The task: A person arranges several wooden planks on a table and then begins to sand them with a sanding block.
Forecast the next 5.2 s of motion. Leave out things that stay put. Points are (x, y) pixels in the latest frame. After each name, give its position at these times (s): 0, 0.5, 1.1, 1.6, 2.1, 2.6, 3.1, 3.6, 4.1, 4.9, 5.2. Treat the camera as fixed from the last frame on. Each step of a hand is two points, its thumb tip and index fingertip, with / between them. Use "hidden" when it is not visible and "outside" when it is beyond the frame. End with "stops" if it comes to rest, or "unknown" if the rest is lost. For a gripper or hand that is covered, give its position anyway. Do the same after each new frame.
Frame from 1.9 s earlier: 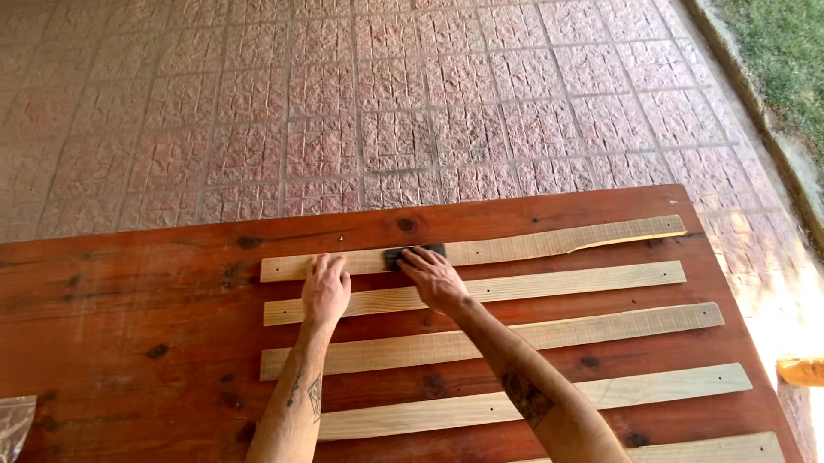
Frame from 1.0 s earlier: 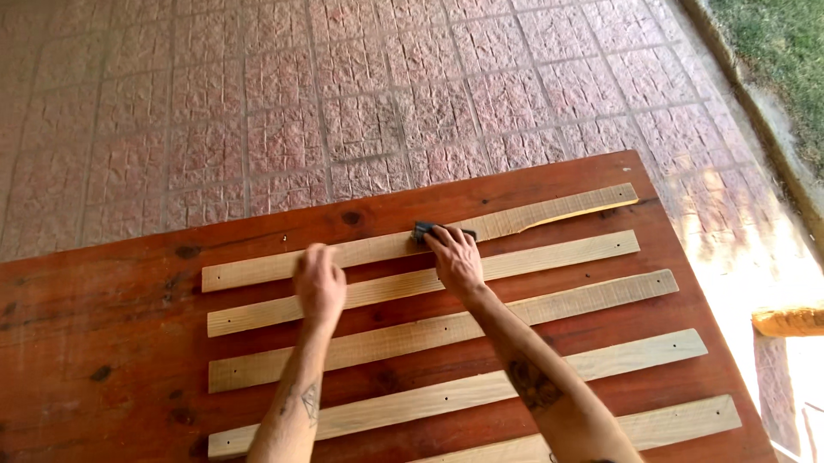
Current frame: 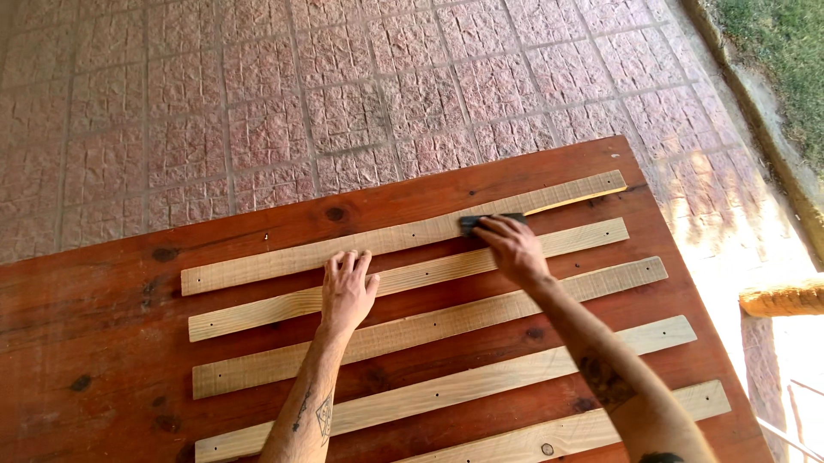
dark sanding block: (491, 224) (472, 221) (517, 201) (541, 208) (544, 207) (547, 208) (539, 205) (578, 184) (622, 180) (429, 314) (328, 336)
left hand: (373, 278)/(367, 256) (375, 281)/(368, 255) (375, 281)/(369, 255) (379, 280)/(372, 253) (380, 280)/(372, 253) (380, 280)/(372, 253) (378, 280)/(371, 253) (379, 280)/(370, 253) (380, 281)/(372, 254) (332, 333)/(321, 310) (199, 367)/(175, 347)
right hand: (490, 241)/(473, 231) (473, 239)/(456, 229) (513, 222)/(499, 204) (541, 225)/(522, 213) (540, 222)/(526, 213) (547, 221)/(531, 214) (544, 223)/(522, 210) (579, 202)/(561, 189) (621, 190)/(603, 178) (447, 329)/(420, 323) (350, 346)/(317, 345)

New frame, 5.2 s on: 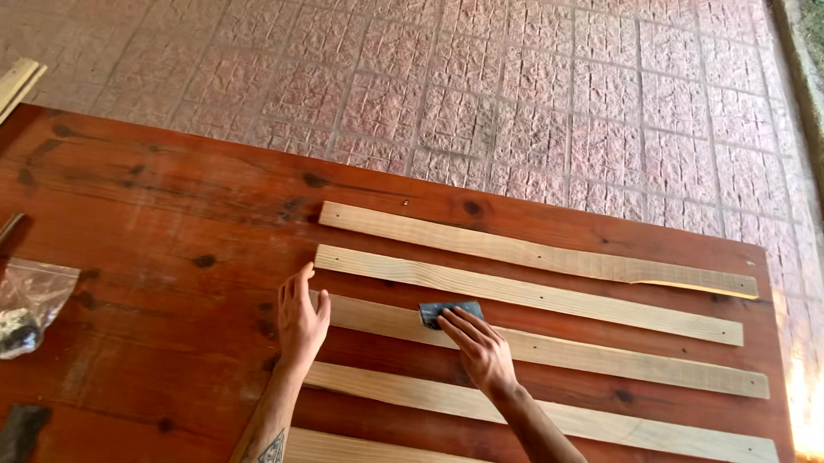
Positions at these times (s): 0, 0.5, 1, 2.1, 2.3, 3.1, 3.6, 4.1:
dark sanding block: (451, 314) (371, 260) (354, 258) (374, 263) (406, 270) (430, 267) (418, 276) (417, 276)
left hand: (322, 291)/(311, 265) (324, 270)/(326, 241) (319, 270)/(320, 235) (326, 273)/(332, 257) (327, 268)/(340, 256) stops
right hand: (465, 331)/(441, 318) (369, 273)/(356, 263) (346, 275)/(335, 262) (365, 283)/(350, 267) (402, 290)/(384, 274) (419, 283)/(406, 266) (414, 294)/(399, 279) (407, 300)/(393, 283)

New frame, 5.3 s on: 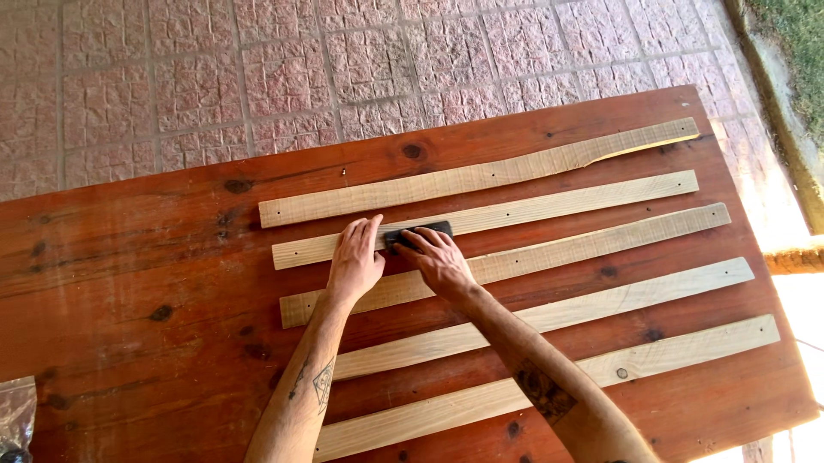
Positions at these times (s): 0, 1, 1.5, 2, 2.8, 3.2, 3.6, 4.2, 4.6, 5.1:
dark sanding block: (418, 235) (464, 225) (492, 221) (504, 215) (502, 213) (539, 203) (567, 208) (594, 206) (580, 201) (622, 190)
left hand: (375, 256)/(380, 216) (417, 248)/(420, 207) (447, 243)/(456, 204) (455, 238)/(463, 204) (456, 239)/(462, 216) (464, 241)/(471, 211) (498, 238)/(501, 202) (502, 234)/(502, 209) stops
right hand: (418, 253)/(397, 247) (461, 247)/(441, 236) (492, 243)/(473, 235) (502, 239)/(482, 226) (495, 243)/(482, 220) (530, 227)/(519, 207) (561, 230)/(546, 218) (590, 226)/(572, 212) (573, 219)/(557, 208) (607, 210)/(600, 191)

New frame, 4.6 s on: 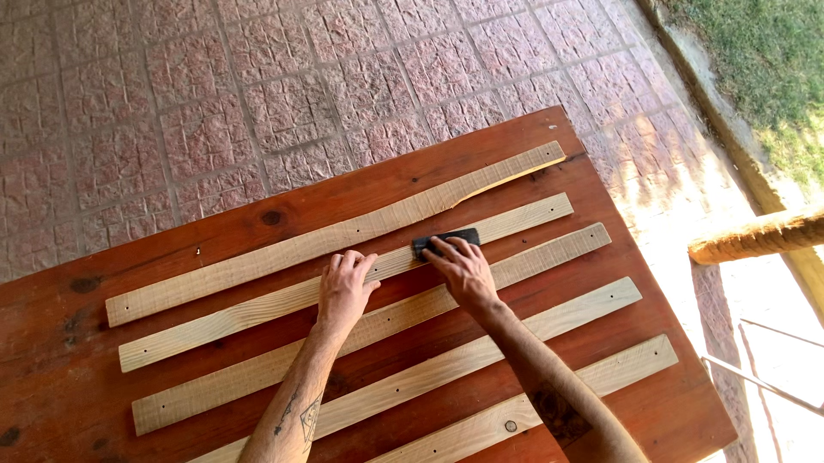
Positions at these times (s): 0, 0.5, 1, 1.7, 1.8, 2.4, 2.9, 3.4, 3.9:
dark sanding block: (445, 243) (491, 223) (514, 227) (549, 218) (552, 210) (570, 203) (558, 210) (573, 209) (587, 203)
right hand: (441, 262)/(425, 253) (482, 245)/(470, 228) (515, 246)/(496, 235) (546, 236)/(529, 223) (544, 230)/(531, 215) (562, 218)/(549, 207) (559, 225)/(535, 218) (571, 225)/(552, 210) (591, 223)/(574, 203)

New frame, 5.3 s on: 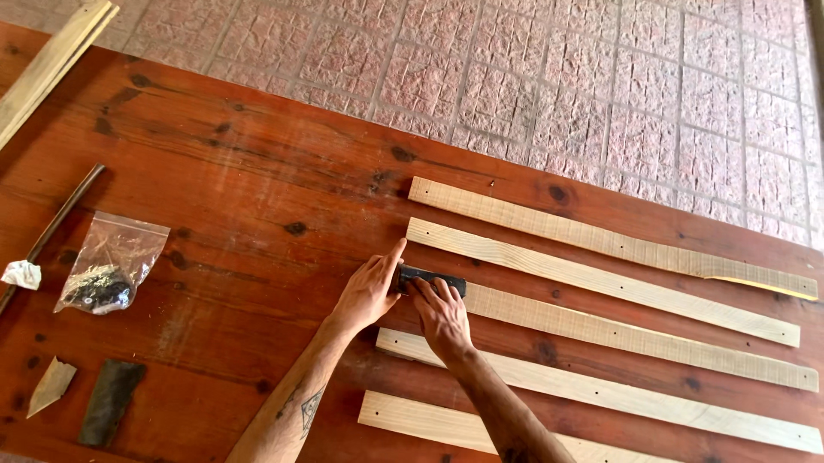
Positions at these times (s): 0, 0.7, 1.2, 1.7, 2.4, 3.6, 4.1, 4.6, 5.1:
dark sanding block: (431, 282) (435, 284) (434, 287) (441, 287) (477, 302) (509, 321) (515, 319) (526, 318) (552, 313)
left hand: (394, 298)/(403, 240) (395, 296)/(410, 240) (394, 298)/(412, 248) (394, 294)/(412, 252) (395, 296)/(411, 266) (394, 297)/(409, 268) (392, 298)/(407, 269) (479, 322)/(502, 286) (495, 322)/(512, 295)
right hand: (420, 297)/(411, 292) (419, 304)/(416, 300) (418, 308)/(407, 288) (427, 304)/(416, 293) (464, 321)/(451, 306) (494, 341)/(480, 321) (495, 341)/(485, 323) (514, 342)/(499, 321) (536, 334)/(525, 316)

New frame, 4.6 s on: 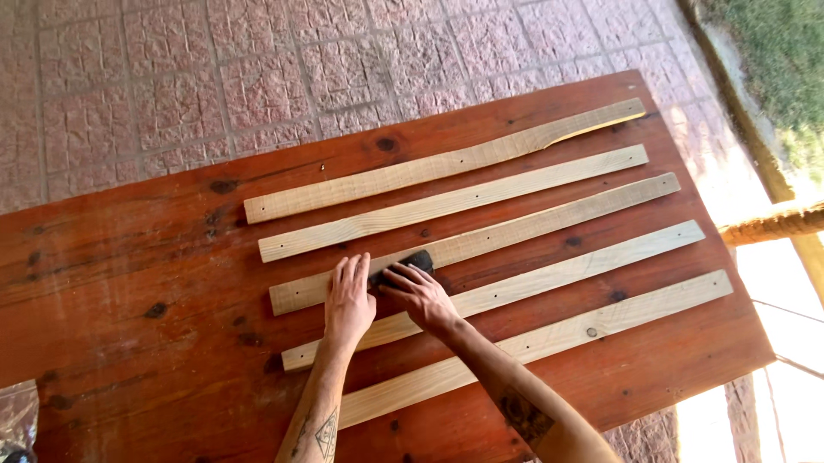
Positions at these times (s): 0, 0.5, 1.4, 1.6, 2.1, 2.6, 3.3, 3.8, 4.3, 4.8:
dark sanding block: (402, 270) (422, 253) (494, 244) (479, 234) (503, 237) (519, 238) (581, 217) (585, 219) (588, 212) (625, 192)
left hand: (363, 297)/(365, 256) (383, 288)/(383, 257) (391, 281)/(386, 261) (391, 283)/(386, 263) (392, 283)/(385, 262) (442, 275)/(441, 251) (477, 267)/(471, 250) stops
right hand: (402, 296)/(380, 286) (417, 278)/(401, 269) (491, 264)/(473, 255) (470, 254)/(455, 242) (502, 259)/(483, 249) (519, 265)/(500, 256) (577, 238)/(560, 222) (586, 244)/(568, 229) (586, 237)/(571, 225) (618, 210)/(604, 196)

